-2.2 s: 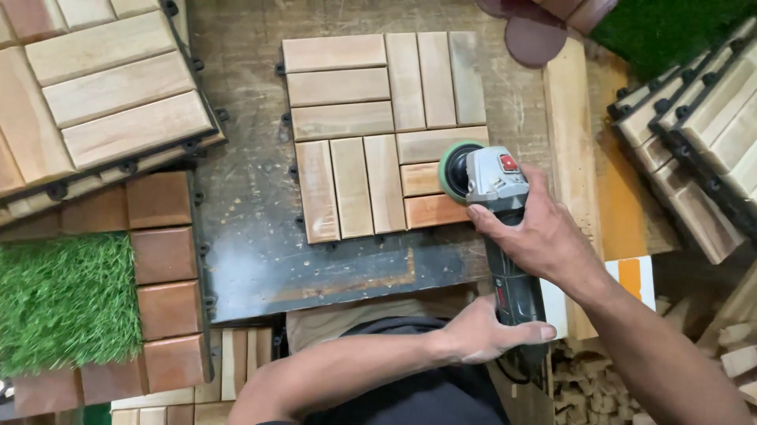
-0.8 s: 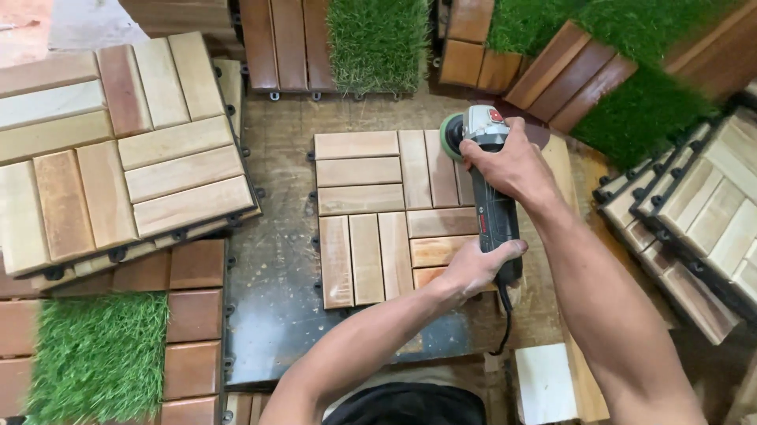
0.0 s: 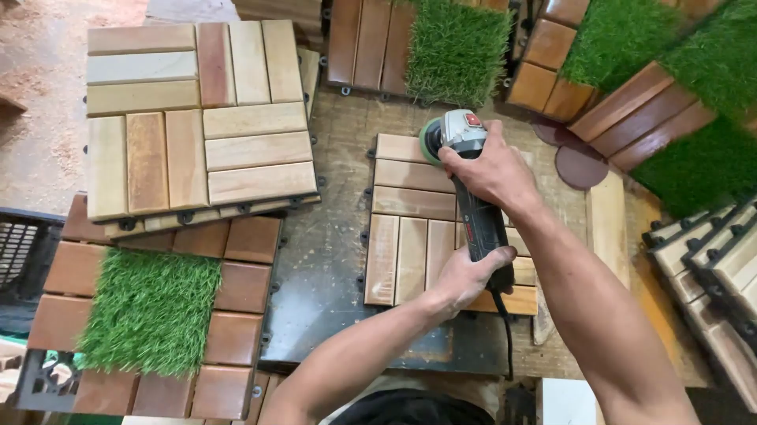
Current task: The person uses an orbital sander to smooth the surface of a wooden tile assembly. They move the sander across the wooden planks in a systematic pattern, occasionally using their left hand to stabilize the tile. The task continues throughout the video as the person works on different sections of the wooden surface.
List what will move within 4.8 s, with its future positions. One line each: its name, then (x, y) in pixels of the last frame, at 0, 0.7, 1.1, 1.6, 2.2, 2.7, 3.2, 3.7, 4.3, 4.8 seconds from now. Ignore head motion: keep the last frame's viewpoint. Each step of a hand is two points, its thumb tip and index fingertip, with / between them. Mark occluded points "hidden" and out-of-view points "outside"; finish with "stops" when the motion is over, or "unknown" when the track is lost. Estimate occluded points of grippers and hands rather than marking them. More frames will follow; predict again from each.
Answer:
left hand: (515, 250)/(509, 267) (480, 250)/(475, 271) (493, 270)/(486, 286) (539, 288)/(527, 307) (581, 295)/(564, 314) (583, 300)/(565, 320) (552, 292)/(538, 306) (517, 290)/(504, 308) (495, 290)/(489, 309) (501, 294)/(490, 312)
right hand: (439, 162)/(482, 130) (381, 169)/(423, 133) (403, 172)/(446, 140) (463, 178)/(500, 140) (516, 177)/(547, 147) (528, 171)/(544, 149) (481, 167)/(491, 137) (433, 176)/(445, 141) (403, 190)/(411, 146) (409, 194)/(418, 149)

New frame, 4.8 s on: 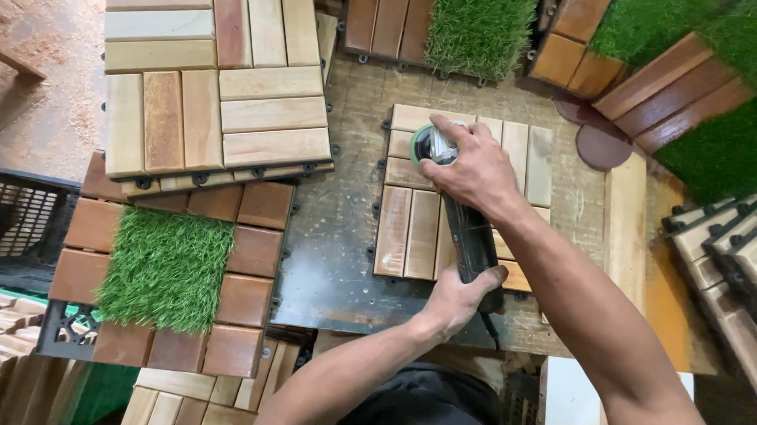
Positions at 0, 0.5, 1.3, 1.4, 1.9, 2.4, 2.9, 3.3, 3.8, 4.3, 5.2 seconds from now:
left hand: (513, 269)/(500, 287) (566, 284)/(545, 291) (563, 316)/(554, 306) (556, 318)/(548, 304) (502, 309)/(496, 296) (519, 324)/(508, 309) (576, 350)/(556, 340) (617, 354)/(592, 361) (594, 376)/(566, 377) (562, 349)/(540, 351) (537, 333)/(517, 323)
right hand: (424, 165)/(434, 120) (509, 156)/(524, 126) (526, 176)/(545, 138) (509, 172)/(526, 135) (405, 174)/(407, 137) (428, 183)/(434, 144) (499, 194)/(512, 157) (549, 209)/(565, 174) (521, 233)/(558, 194) (470, 226)/(497, 178) (431, 207)/(444, 160)

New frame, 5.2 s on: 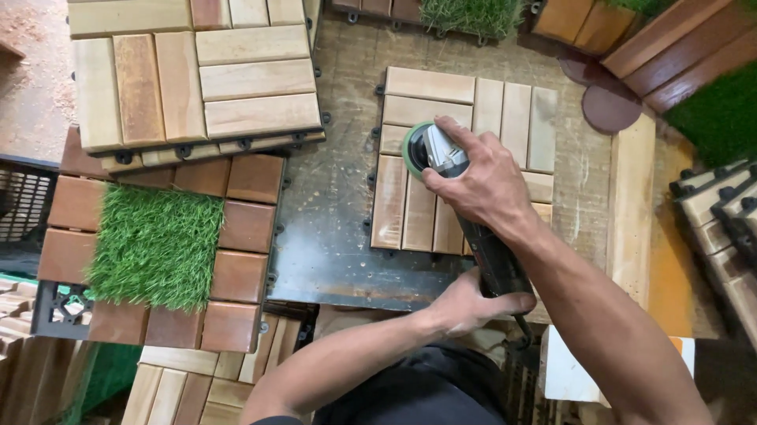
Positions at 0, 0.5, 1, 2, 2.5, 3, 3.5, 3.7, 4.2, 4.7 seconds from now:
left hand: (539, 300)/(518, 291) (437, 297)/(433, 283) (381, 137)/(376, 116) (417, 138)/(389, 107) (416, 135)/(388, 104) (413, 133)/(385, 103) (406, 135)/(377, 100) (404, 135)/(375, 101) (406, 136)/(379, 102) (408, 135)/(387, 102)
right hand: (429, 173)/(443, 121) (410, 177)/(418, 125) (463, 187)/(480, 136) (567, 102)/(598, 63) (527, 74)/(554, 33) (479, 73)/(505, 25) (427, 73)/(446, 22) (409, 72)/(428, 22) (405, 71)/(424, 24) (419, 71)/(444, 26)

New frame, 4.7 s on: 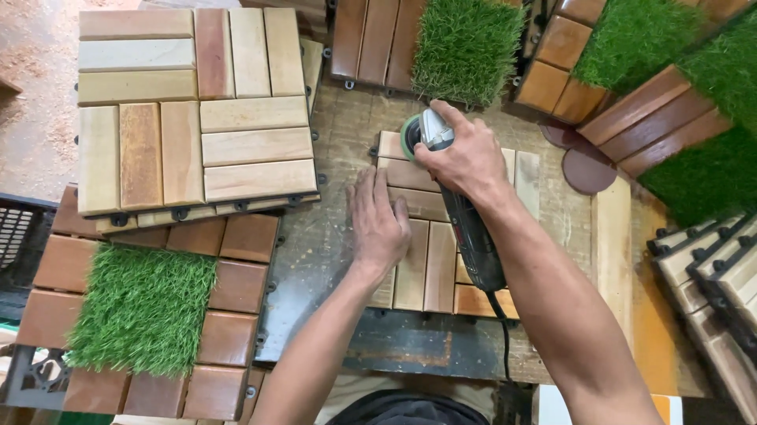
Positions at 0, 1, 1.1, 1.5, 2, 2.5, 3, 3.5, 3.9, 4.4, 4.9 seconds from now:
left hand: (402, 199)/(382, 169) (412, 206)/(386, 171) (419, 208)/(388, 171) (438, 195)/(409, 152) (462, 190)/(452, 150) (476, 194)/(475, 160) stops
right hand: (413, 146)/(436, 105) (445, 151)/(464, 106) (449, 151)/(468, 107) (475, 154)/(498, 112) (503, 155)/(526, 116) (536, 160)/(562, 125) (541, 153)/(566, 127) (550, 164)/(574, 137) (546, 174)/(571, 143) (549, 183)/(573, 151) (548, 204)/(575, 171)

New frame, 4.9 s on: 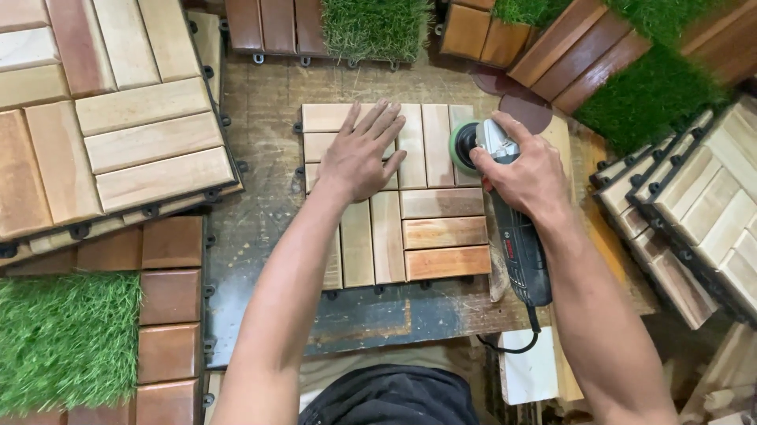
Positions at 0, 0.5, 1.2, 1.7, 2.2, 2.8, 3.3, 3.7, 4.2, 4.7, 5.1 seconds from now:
left hand: (408, 156)/(404, 121) (407, 156)/(404, 122) (402, 148)/(395, 114) (401, 145)/(391, 113) (401, 146)/(391, 112) (400, 146)/(391, 112) (386, 137)/(383, 101) (379, 137)/(383, 100) (374, 139)/(377, 97) stops
right hand: (476, 154)/(500, 115) (471, 172)/(492, 131) (442, 175)/(462, 129) (440, 161)/(458, 116) (442, 143)/(459, 101) (435, 120)/(456, 78) (418, 110)/(435, 67) (410, 113)/(426, 68) (407, 126)/(422, 80) (414, 145)/(431, 100) (416, 162)/(430, 115)

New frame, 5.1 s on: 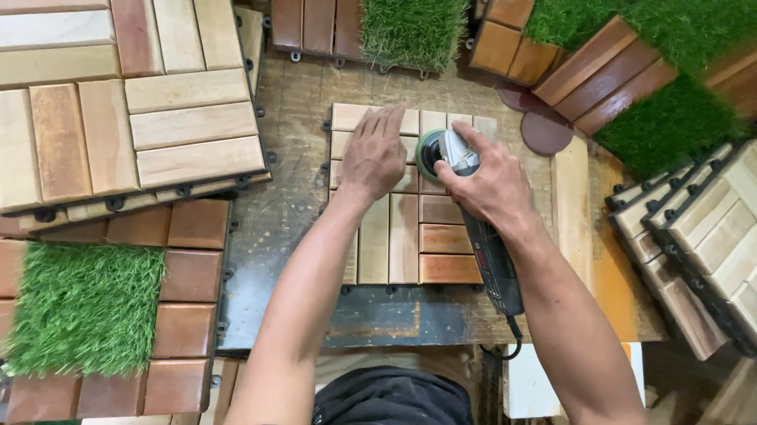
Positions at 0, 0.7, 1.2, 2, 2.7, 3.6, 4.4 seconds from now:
left hand: (397, 142)/(403, 108) (397, 136)/(402, 104) (398, 129)/(397, 100) (361, 166)/(330, 141) (361, 164)/(331, 139) (352, 159)/(322, 136) (341, 155)/(315, 135)
right hand: (439, 167)/(457, 124) (439, 183)/(456, 137) (435, 191)/(451, 148) (429, 163)/(447, 119) (434, 126)/(455, 86) (395, 118)/(412, 77) (357, 116)/(373, 72)

